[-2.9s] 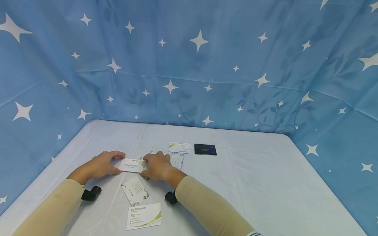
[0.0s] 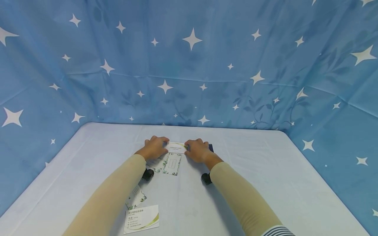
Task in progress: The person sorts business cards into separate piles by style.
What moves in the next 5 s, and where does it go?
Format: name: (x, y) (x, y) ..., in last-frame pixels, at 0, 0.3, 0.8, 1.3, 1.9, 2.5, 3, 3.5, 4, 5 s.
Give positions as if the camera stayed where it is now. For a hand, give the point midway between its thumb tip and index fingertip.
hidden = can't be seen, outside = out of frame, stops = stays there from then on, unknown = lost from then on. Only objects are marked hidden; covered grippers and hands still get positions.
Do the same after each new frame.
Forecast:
white business card with swoosh and contact details: (142, 219) (142, 219) (142, 219) (142, 219) (142, 219) (145, 213) (147, 213) (146, 213) (161, 193) (176, 145)
left hand: (171, 146) (171, 145) (164, 150) (149, 184) (145, 220) (149, 214) (149, 214) (149, 216) (154, 195) (172, 144)
right hand: (187, 148) (187, 148) (184, 152) (175, 178) (160, 214) (159, 216) (157, 218) (159, 215) (176, 196) (187, 148)

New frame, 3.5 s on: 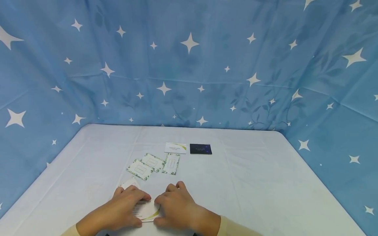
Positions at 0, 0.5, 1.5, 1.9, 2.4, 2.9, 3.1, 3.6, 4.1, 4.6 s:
white business card with swoosh and contact details: (146, 211) (160, 192) (175, 145) stops
left hand: (149, 214) (153, 194) (171, 145) (171, 146) (171, 146) (168, 150) (164, 156) (161, 168) (169, 171) (174, 171)
right hand: (158, 212) (174, 194) (185, 148) (186, 149) (187, 149) (184, 152) (181, 157) (180, 165) stops

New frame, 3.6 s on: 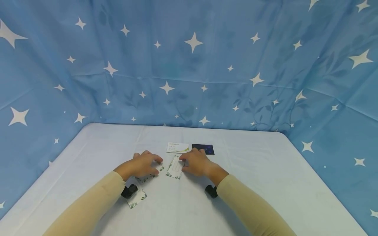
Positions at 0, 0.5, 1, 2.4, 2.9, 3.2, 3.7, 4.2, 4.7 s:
leaf-bordered business card: (175, 167) (176, 168) (176, 168) (155, 145) stops
left hand: (164, 168) (171, 171) (176, 171) (152, 144) (151, 145) (152, 144) (146, 161) (147, 167) (153, 162)
right hand: (182, 166) (180, 166) (180, 166) (162, 144) (163, 145) (161, 146) (160, 174) (164, 167) (164, 169)

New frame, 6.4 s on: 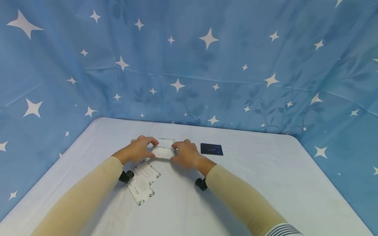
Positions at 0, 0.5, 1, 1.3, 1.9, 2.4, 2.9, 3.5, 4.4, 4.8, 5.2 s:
leaf-bordered business card: (163, 153) (161, 142) (161, 143) (162, 143) (163, 143) (163, 143) (163, 143) (163, 143) hidden hidden hidden
leaf-bordered business card: (147, 173) (147, 173) (147, 173) (147, 173) (147, 173) (152, 171) (156, 169) (156, 168) (163, 144) stops
left hand: (159, 151) (158, 141) (158, 142) (159, 142) (154, 151) (148, 167) (151, 167) (154, 168) (159, 145) stops
right hand: (173, 153) (171, 142) (172, 142) (173, 143) (161, 154) (160, 177) (165, 171) (167, 167) (172, 145) stops

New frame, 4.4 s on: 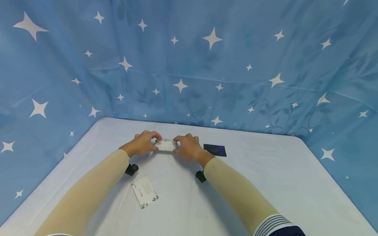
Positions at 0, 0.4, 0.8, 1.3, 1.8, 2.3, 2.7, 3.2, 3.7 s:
leaf-patterned business card with contact details: (145, 192) (145, 192) (145, 192) (145, 192) (145, 192) (145, 193) (152, 187) (154, 186) (160, 166)
left hand: (162, 145) (163, 143) (163, 143) (163, 142) (156, 160) (149, 186) (149, 186) (149, 185) (154, 168)
right hand: (175, 146) (175, 145) (176, 144) (175, 144) (164, 169) (159, 210) (163, 197) (164, 192) (170, 169)

